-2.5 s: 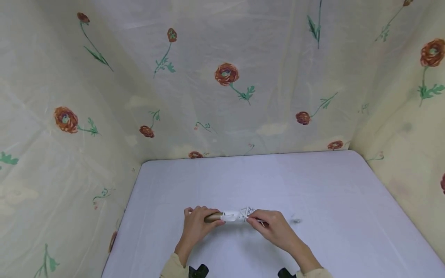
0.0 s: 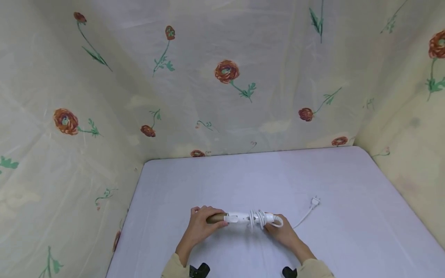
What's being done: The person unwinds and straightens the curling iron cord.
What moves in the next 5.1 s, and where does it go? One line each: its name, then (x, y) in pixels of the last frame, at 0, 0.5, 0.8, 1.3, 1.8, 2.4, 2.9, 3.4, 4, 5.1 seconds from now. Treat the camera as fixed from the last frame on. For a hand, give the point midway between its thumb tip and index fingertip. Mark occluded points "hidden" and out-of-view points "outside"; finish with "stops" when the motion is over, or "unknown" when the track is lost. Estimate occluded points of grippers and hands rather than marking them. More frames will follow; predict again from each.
white and gold curling iron with cord: (236, 218) (233, 212) (233, 209) (233, 206) (231, 205) (232, 205) (230, 206) (233, 207) (233, 212) (233, 215)
left hand: (235, 213) (233, 209) (233, 206) (232, 203) (231, 202) (231, 202) (230, 204) (234, 204) (233, 207) (234, 210)
right hand: (267, 217) (263, 216) (262, 218) (261, 223) (259, 226) (251, 218) (248, 221) (248, 223) (246, 230) (253, 217)

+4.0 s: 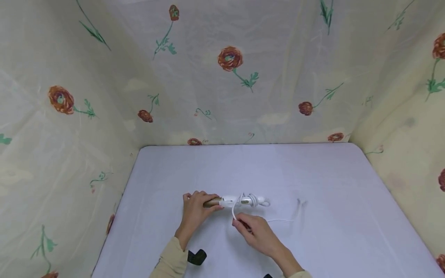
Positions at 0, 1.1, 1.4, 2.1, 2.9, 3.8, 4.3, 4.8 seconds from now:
white and gold curling iron with cord: (229, 202) (229, 205) (229, 205) (230, 206) (230, 215) (231, 214) (230, 210) (228, 205)
left hand: (229, 197) (230, 200) (229, 199) (229, 200) (229, 208) (229, 208) (230, 205) (228, 201)
right hand: (242, 219) (249, 207) (247, 209) (251, 202) (258, 191) (257, 198) (255, 204) (253, 211)

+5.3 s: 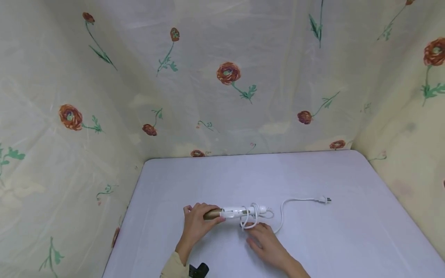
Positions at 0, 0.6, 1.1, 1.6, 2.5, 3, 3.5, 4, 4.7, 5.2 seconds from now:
white and gold curling iron with cord: (231, 212) (230, 211) (231, 212) (230, 213) (230, 215) (230, 216) (231, 220) (233, 224) (232, 218) (227, 210)
left hand: (231, 208) (229, 208) (230, 209) (230, 210) (230, 210) (229, 211) (230, 215) (232, 217) (231, 214) (227, 208)
right hand: (252, 228) (253, 227) (253, 229) (255, 226) (259, 209) (260, 202) (263, 198) (265, 198) (260, 205) (257, 216)

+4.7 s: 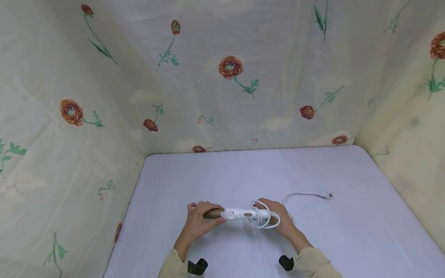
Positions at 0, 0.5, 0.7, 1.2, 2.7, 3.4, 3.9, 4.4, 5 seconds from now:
white and gold curling iron with cord: (234, 214) (229, 206) (227, 203) (227, 203) (231, 208) (233, 216) (234, 217) (231, 211) (228, 199)
left hand: (233, 209) (229, 203) (228, 202) (228, 200) (230, 205) (232, 209) (232, 211) (231, 207) (228, 198)
right hand: (262, 201) (259, 212) (255, 212) (254, 218) (268, 205) (271, 194) (269, 198) (266, 213) (262, 228)

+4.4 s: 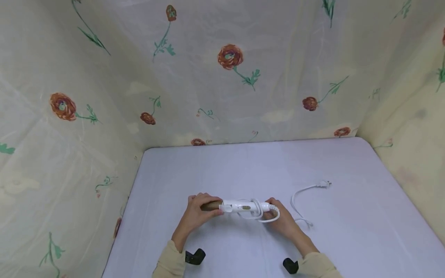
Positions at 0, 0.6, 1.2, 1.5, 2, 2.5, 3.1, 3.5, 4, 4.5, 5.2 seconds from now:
white and gold curling iron with cord: (232, 206) (229, 194) (231, 192) (228, 189) (230, 191) (230, 191) (229, 193) (229, 196) (231, 202) (231, 205) (228, 196)
left hand: (231, 202) (228, 193) (230, 191) (228, 189) (229, 190) (229, 190) (228, 191) (227, 193) (229, 197) (230, 201) (226, 193)
right hand: (266, 207) (263, 223) (259, 197) (249, 194) (253, 203) (257, 212) (260, 209) (263, 201) (267, 191) (269, 190) (259, 212)

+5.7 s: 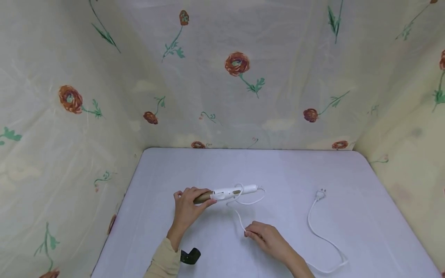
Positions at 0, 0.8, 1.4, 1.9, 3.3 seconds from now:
white and gold curling iron with cord: (223, 194) (223, 195) (224, 199) (225, 207) hidden
left hand: (222, 192) (222, 194) (223, 196) (224, 202) unknown
right hand: (252, 228) (251, 230) (258, 217) (269, 196) unknown

